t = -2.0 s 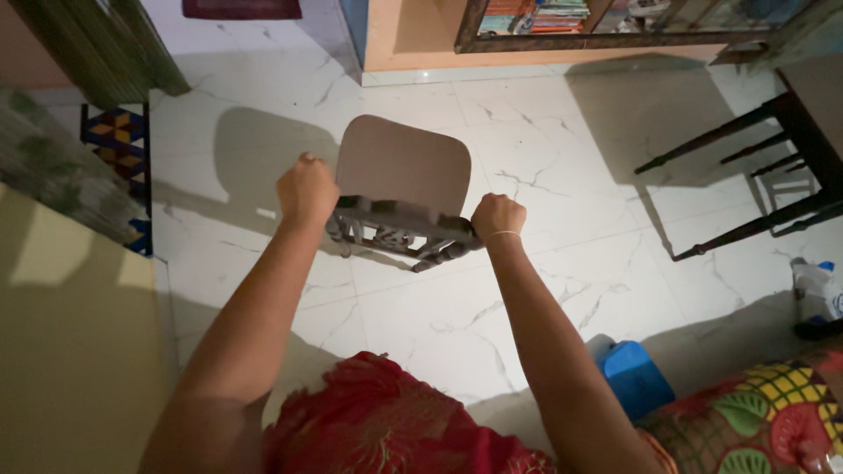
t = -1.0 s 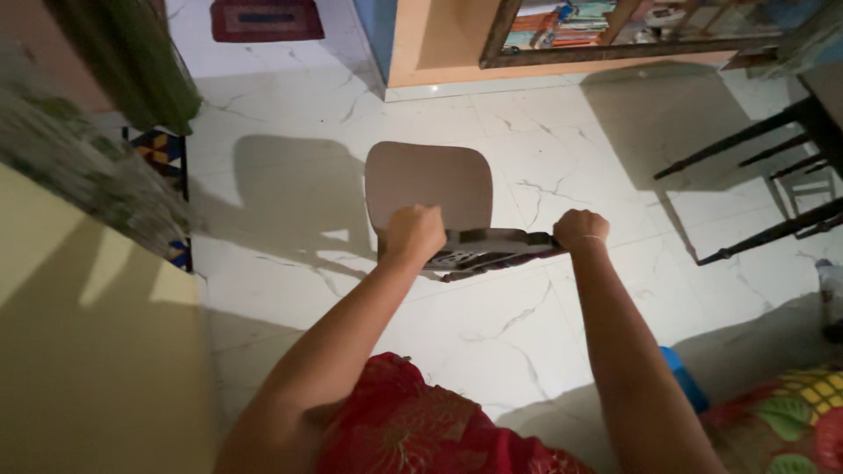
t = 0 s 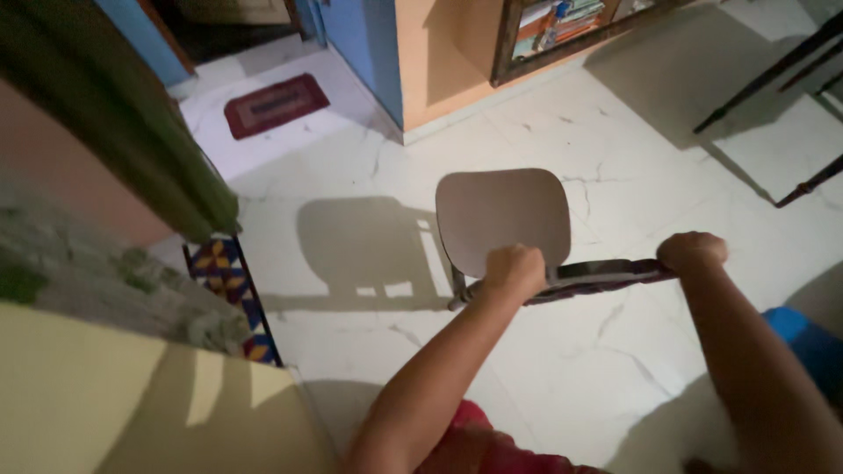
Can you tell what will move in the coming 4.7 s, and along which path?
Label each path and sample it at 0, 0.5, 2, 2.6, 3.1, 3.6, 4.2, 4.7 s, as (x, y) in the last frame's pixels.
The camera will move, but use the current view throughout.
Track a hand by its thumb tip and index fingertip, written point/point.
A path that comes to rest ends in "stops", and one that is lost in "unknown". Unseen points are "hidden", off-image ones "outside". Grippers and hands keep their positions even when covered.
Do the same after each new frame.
dark brown wooden chair: (516, 250) (516, 219) (488, 221) (468, 208) (433, 198) (406, 201) (382, 190) (393, 167)
left hand: (534, 271)/(530, 269) (508, 210)/(510, 212) (444, 185)/(452, 199) (443, 170)/(435, 189) (428, 156)/(424, 173) (446, 150)/(454, 158) (441, 130)/(449, 137) (423, 113)/(436, 124)
right hand: (669, 256)/(674, 263) (656, 230)/(659, 232) (573, 354)/(578, 363) (469, 352)/(475, 361) (368, 304)/(366, 317) (347, 274)/(348, 289) (329, 232)/(331, 241) (323, 225)/(323, 233)

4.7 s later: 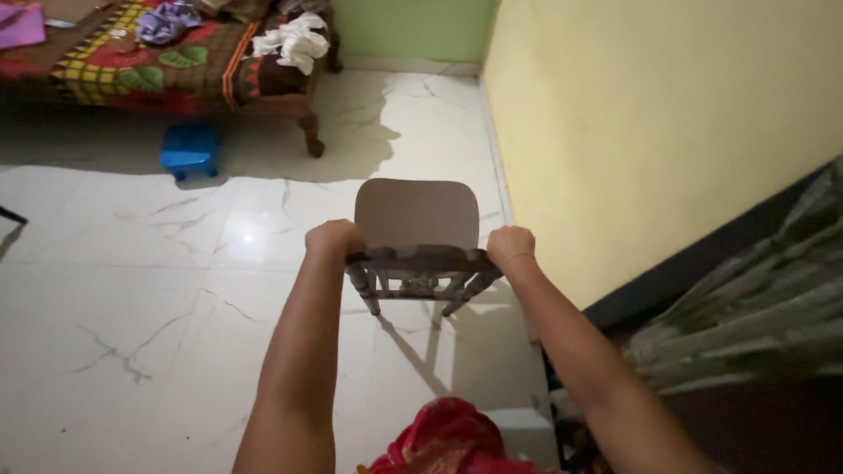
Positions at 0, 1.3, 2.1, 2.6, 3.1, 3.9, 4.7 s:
dark brown wooden chair: (418, 245) (408, 259) (396, 255) (396, 249) (393, 246) (357, 233) (373, 183)
left hand: (364, 246)/(355, 244) (340, 249)/(340, 248) (351, 286)/(355, 284) (394, 288)/(395, 290) (391, 280)/(393, 282) (298, 241)/(301, 240) (299, 186)/(304, 186)
right hand: (498, 243)/(499, 246) (477, 262)/(478, 263) (474, 241)/(476, 244) (491, 221)/(492, 226) (492, 225)/(492, 225) (441, 232)/(442, 236) (426, 172)/(434, 180)

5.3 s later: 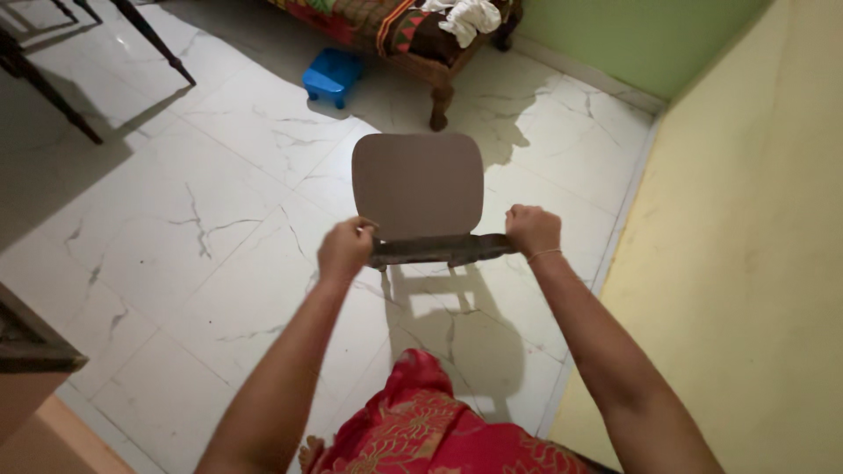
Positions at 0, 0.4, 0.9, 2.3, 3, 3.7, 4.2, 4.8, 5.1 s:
dark brown wooden chair: (421, 212) (395, 206) (385, 198) (334, 186) (377, 139) (385, 141) (359, 148) (340, 149) (338, 131)
left hand: (369, 227)/(373, 228) (341, 238)/(347, 239) (342, 214)/(348, 216) (279, 186)/(286, 185) (309, 130)/(313, 134) (360, 165)/(365, 166) (281, 159)/(285, 160) (361, 189)/(362, 190) (316, 149)/(321, 152)
right hand: (510, 211)/(514, 221) (483, 207)/(480, 210) (486, 180)/(478, 181) (426, 206)/(423, 206) (447, 129)/(442, 130) (484, 123)/(473, 125) (424, 157)/(418, 156) (458, 114)/(454, 115) (430, 89)/(429, 92)

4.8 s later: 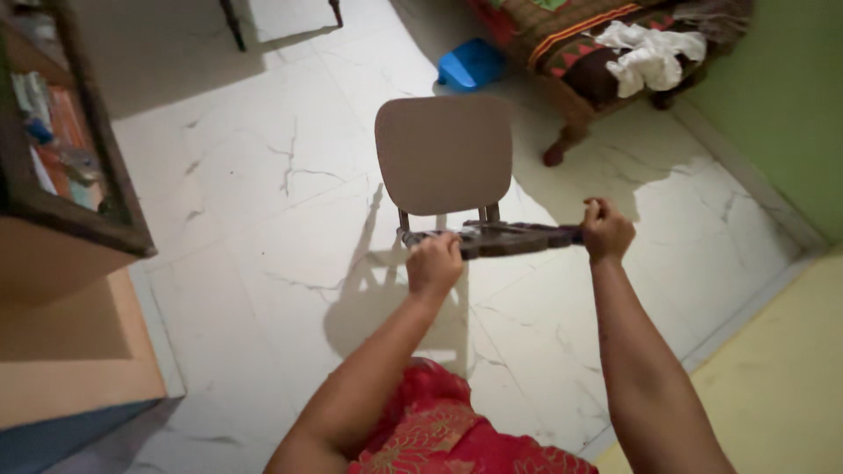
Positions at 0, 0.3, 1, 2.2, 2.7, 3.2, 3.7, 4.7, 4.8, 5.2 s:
dark brown wooden chair: (453, 188) (459, 169) (464, 119) (482, 62) (482, 52) (455, 37) (435, 23) outside stops
left hand: (456, 244)/(457, 243) (430, 184)/(434, 186) (348, 83)/(354, 87) (488, 72)/(489, 69) (449, 62)/(449, 65) (365, 46)/(365, 53) (343, 16)/(345, 23) (368, 3)/(373, 7) (383, 4)/(389, 10) (465, 23)/(472, 25)
right hand: (594, 203)/(588, 201) (576, 162)/(573, 163) (496, 152)/(499, 159) (567, 32)/(565, 31) (557, 30)/(549, 36) (508, 53)/(504, 58) (481, 38)/(478, 44) outside outside outside

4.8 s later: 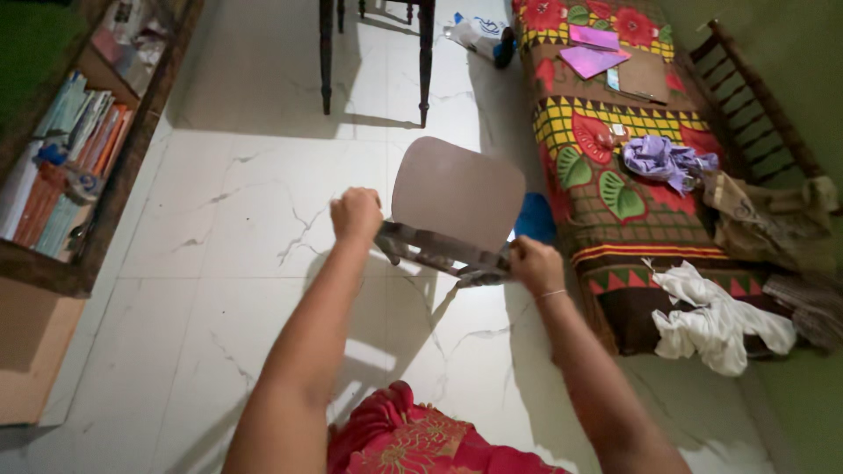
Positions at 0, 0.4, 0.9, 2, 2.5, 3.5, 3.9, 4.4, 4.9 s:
dark brown wooden chair: (450, 220) (463, 215) (469, 208) (437, 160) (446, 141) (440, 108) (438, 103) (422, 86) (401, 63)
left hand: (371, 204)/(377, 210) (449, 261)/(459, 265) (445, 241)/(453, 249) (365, 136)/(368, 141) (381, 116)/(386, 122) (429, 140)/(435, 148) (434, 126)/(437, 133) (394, 91)/(398, 96) (353, 40)/(357, 41)
right hand: (514, 246)/(514, 246) (576, 237)/(574, 236) (573, 222)/(565, 220) (489, 188)/(485, 191) (529, 151)/(517, 152) (535, 98)/(525, 103) (534, 84)/(523, 89) (516, 78)/(503, 80) (485, 65)/(472, 65)

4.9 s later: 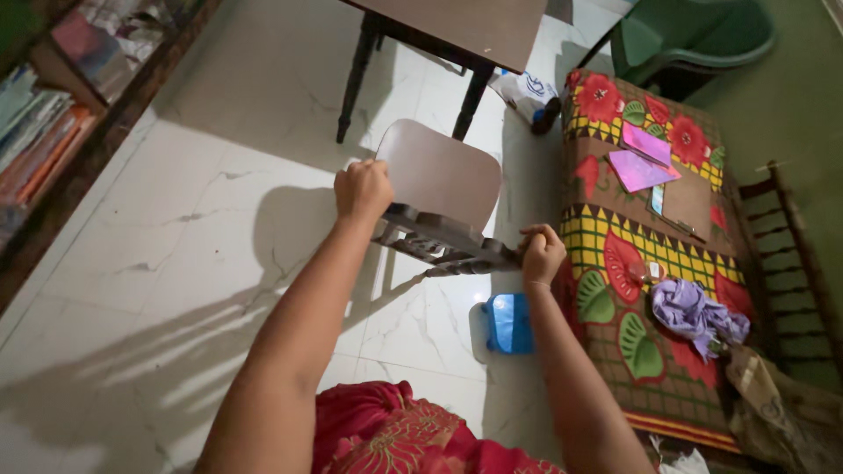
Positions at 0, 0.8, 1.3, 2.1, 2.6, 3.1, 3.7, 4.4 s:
dark brown wooden chair: (436, 209) (429, 200) (442, 197) (450, 176) (460, 158) (446, 132) (432, 113) (440, 104)
left hand: (380, 172)/(386, 171) (363, 177)/(368, 178) (361, 196)/(365, 205) (431, 205)/(430, 214) (418, 149)/(417, 154) (404, 98)/(405, 102) (406, 57)/(407, 63) (398, 36)/(400, 39)
right hand: (540, 237)/(524, 231) (523, 237)/(507, 233) (523, 240)/(506, 237) (560, 191)/(548, 187) (554, 149)/(538, 148) (544, 120)/(528, 117) (540, 90)/(526, 88) (535, 80)/(521, 77)

